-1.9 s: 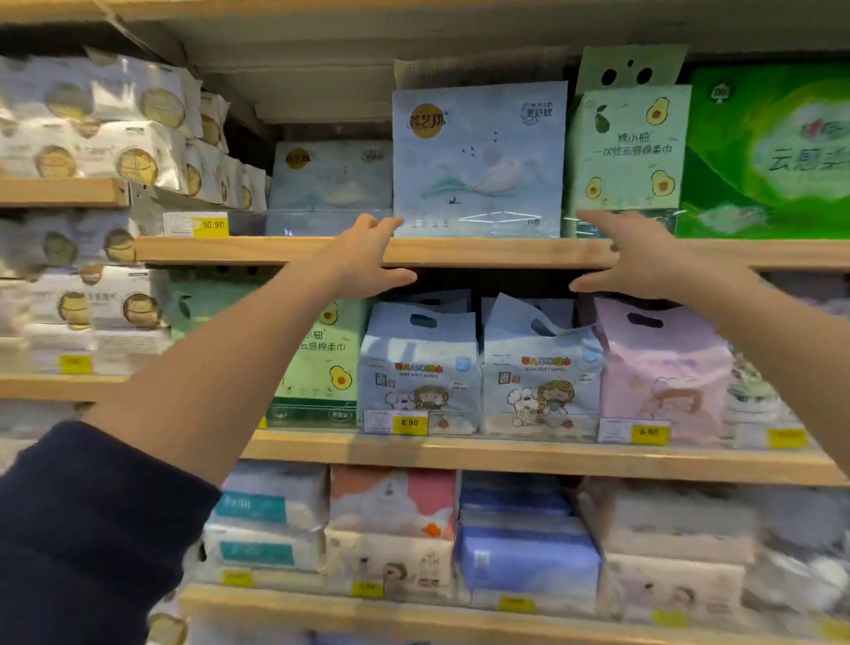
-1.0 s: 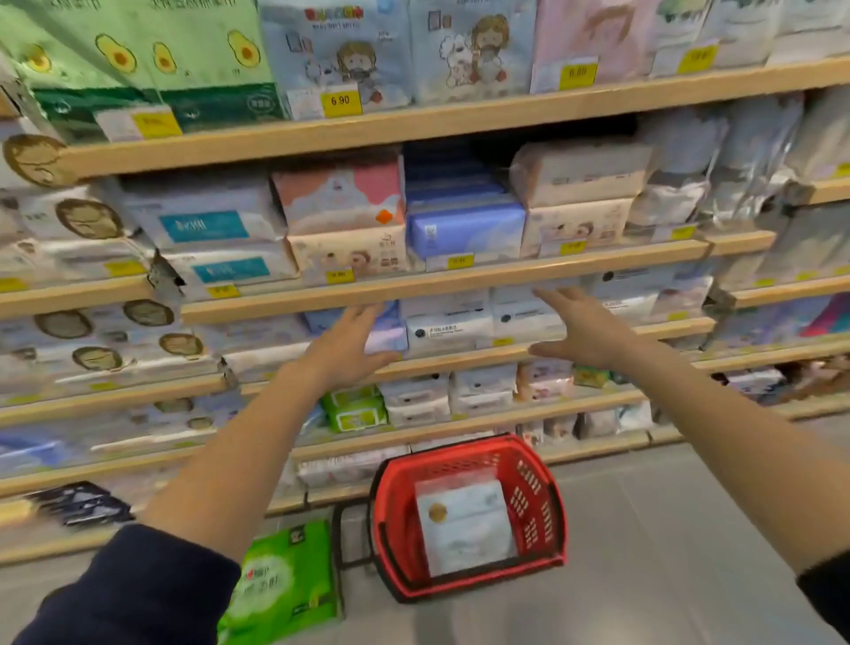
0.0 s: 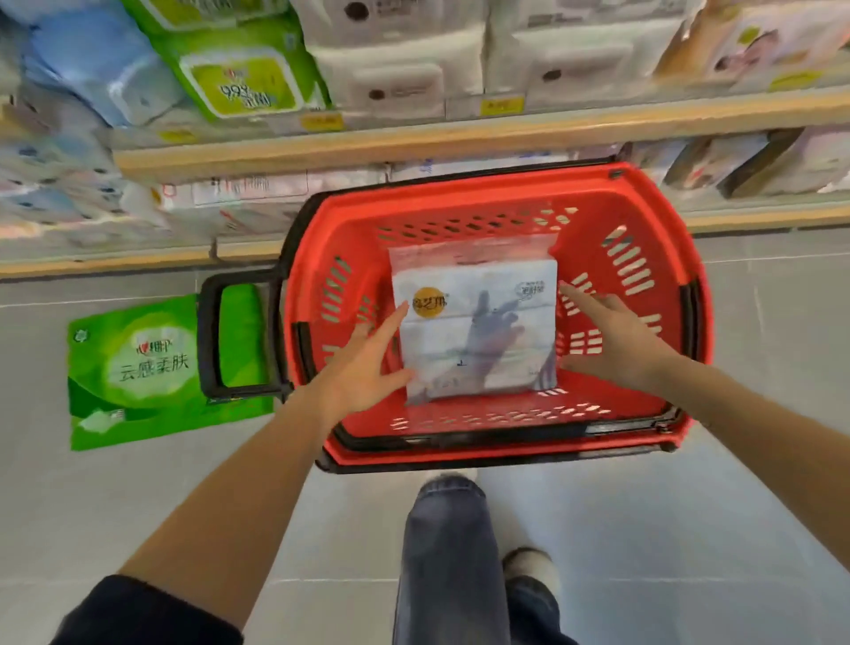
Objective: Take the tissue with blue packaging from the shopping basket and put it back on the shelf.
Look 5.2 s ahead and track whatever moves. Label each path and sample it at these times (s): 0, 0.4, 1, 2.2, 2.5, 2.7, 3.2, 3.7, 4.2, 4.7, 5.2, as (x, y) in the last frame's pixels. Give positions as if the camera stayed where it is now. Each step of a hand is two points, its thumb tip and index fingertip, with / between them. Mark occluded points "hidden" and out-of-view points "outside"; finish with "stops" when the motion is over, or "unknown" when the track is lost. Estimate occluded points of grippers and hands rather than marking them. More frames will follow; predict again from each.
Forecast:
light blue tissue pack: (477, 327) (477, 327) (472, 325) (464, 337) (464, 341) (464, 340) (464, 341) (464, 345) (465, 351) (470, 354) (462, 360)
left hand: (411, 371)/(402, 295) (425, 356)/(410, 289) (439, 363)/(401, 292) (432, 376)/(391, 296) (429, 368)/(383, 296) (430, 371)/(378, 296) (430, 371)/(378, 297) (428, 341)/(412, 329) (405, 317)/(390, 332) (425, 322)/(401, 320) (424, 382)/(400, 333)
right hand: (559, 363)/(565, 277) (532, 356)/(538, 283) (513, 367)/(538, 285) (508, 384)/(529, 296) (510, 374)/(542, 303) (513, 384)/(541, 306) (507, 379)/(545, 301) (509, 381)/(545, 302) (509, 381)/(547, 297) (515, 390)/(552, 308) (511, 396)/(546, 295)

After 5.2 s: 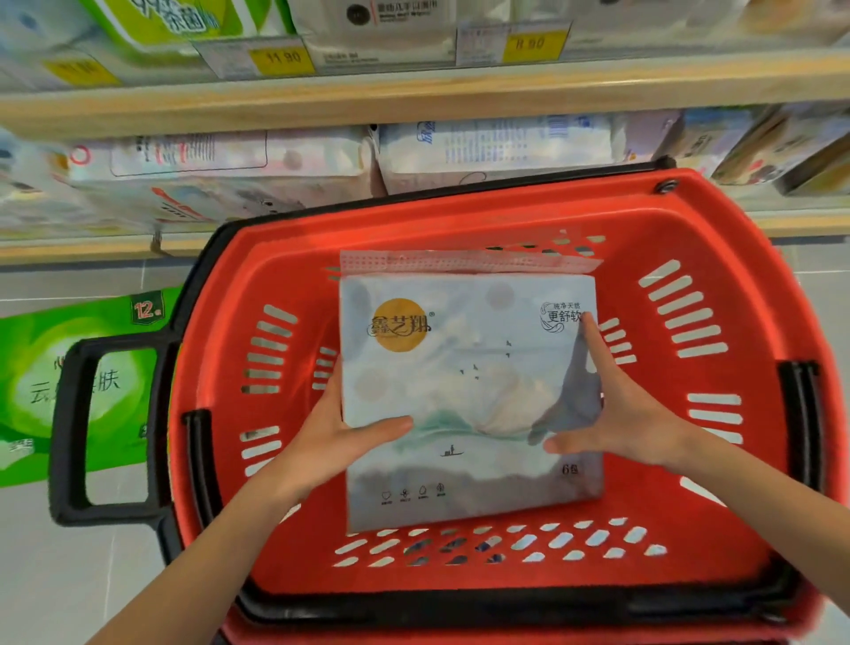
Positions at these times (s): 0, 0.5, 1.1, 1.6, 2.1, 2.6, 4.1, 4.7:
light blue tissue pack: (470, 396) (545, 421) hidden hidden hidden hidden hidden hidden
left hand: (416, 427)/(385, 355) (437, 458)/(334, 304) unknown
right hand: (538, 449)/(583, 309) (632, 488)/(697, 282) unknown

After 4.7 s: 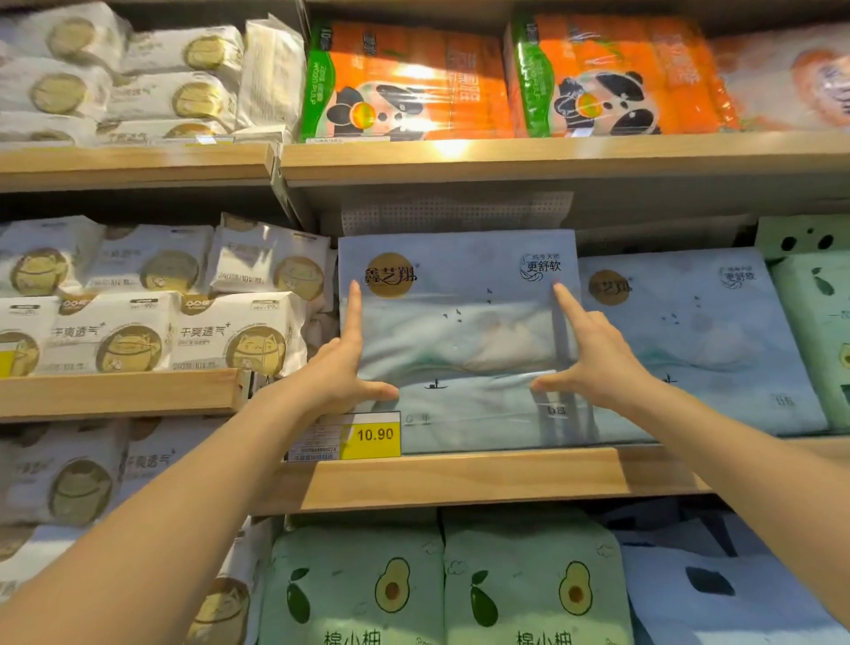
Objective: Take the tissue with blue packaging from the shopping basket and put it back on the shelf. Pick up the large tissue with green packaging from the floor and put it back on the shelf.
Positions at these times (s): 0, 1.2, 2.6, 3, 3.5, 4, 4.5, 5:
light blue tissue pack: (462, 339) (459, 352) (474, 400) stops
left hand: (399, 388)/(353, 280) (398, 386)/(361, 306) outside/(389, 595) unknown
right hand: (526, 381)/(556, 276) (526, 389)/(543, 322) outside/(708, 518) unknown

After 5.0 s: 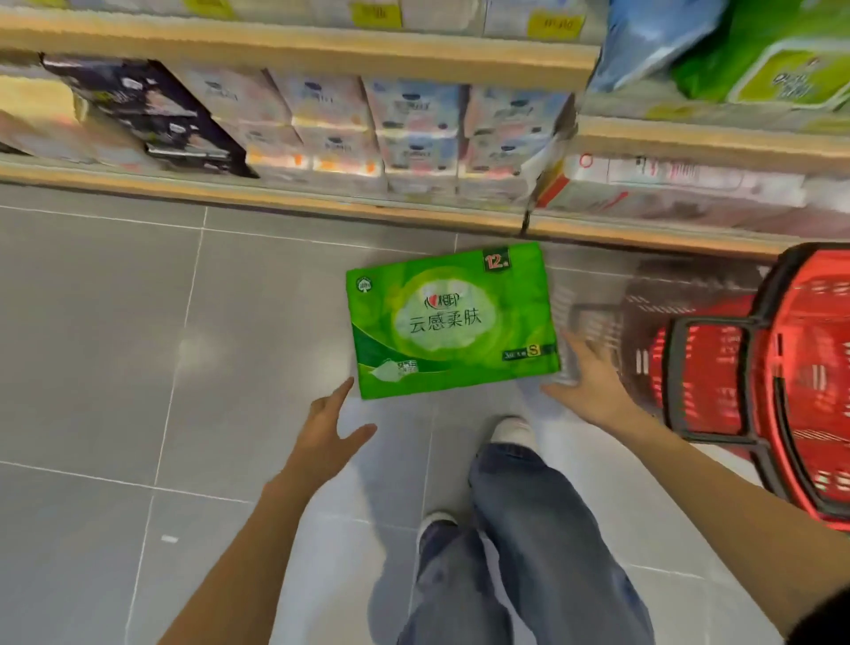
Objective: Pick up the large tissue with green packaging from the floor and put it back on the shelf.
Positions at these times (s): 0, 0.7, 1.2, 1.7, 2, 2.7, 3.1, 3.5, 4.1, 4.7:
large green tissue pack: (452, 321) (452, 328) (452, 330) (424, 318) (395, 273) hidden hidden hidden hidden hidden
left hand: (372, 426)/(349, 376) (398, 364)/(362, 307) (400, 367)/(367, 305) (355, 371)/(305, 286) (251, 382)/(124, 186) unknown
right hand: (542, 384)/(562, 332) (510, 350)/(528, 290) (504, 352)/(523, 288) (500, 347)/(534, 263) (540, 339)/(642, 162) unknown

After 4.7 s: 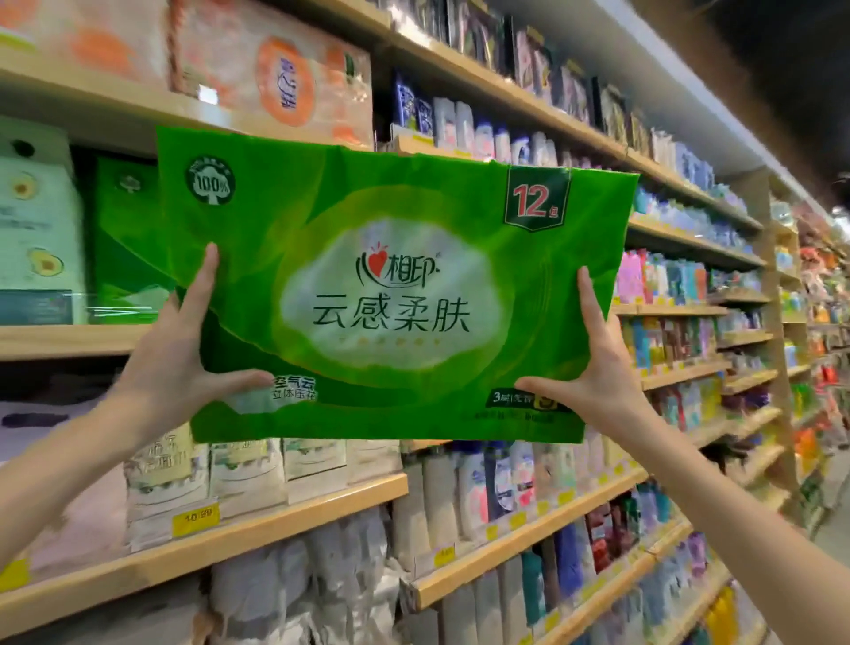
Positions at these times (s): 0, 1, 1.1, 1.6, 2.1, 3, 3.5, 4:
large green tissue pack: (394, 295) (321, 174) (305, 179) (281, 211) (264, 228) (267, 227) (262, 241) (263, 240)
left hand: (280, 377)/(212, 232) (221, 234)/(143, 118) (210, 239)/(128, 127) (183, 254)/(135, 151) (178, 273)/(120, 180) (228, 207)/(196, 132) (225, 227)/(202, 172) (205, 241)/(176, 189)
right hand: (513, 377)/(583, 260) (392, 252)/(455, 186) (380, 254)/(438, 190) (344, 277)/(393, 217) (337, 265)/(373, 220) (308, 203)/(337, 159) (297, 234)/(314, 195) (306, 256)/(322, 218)

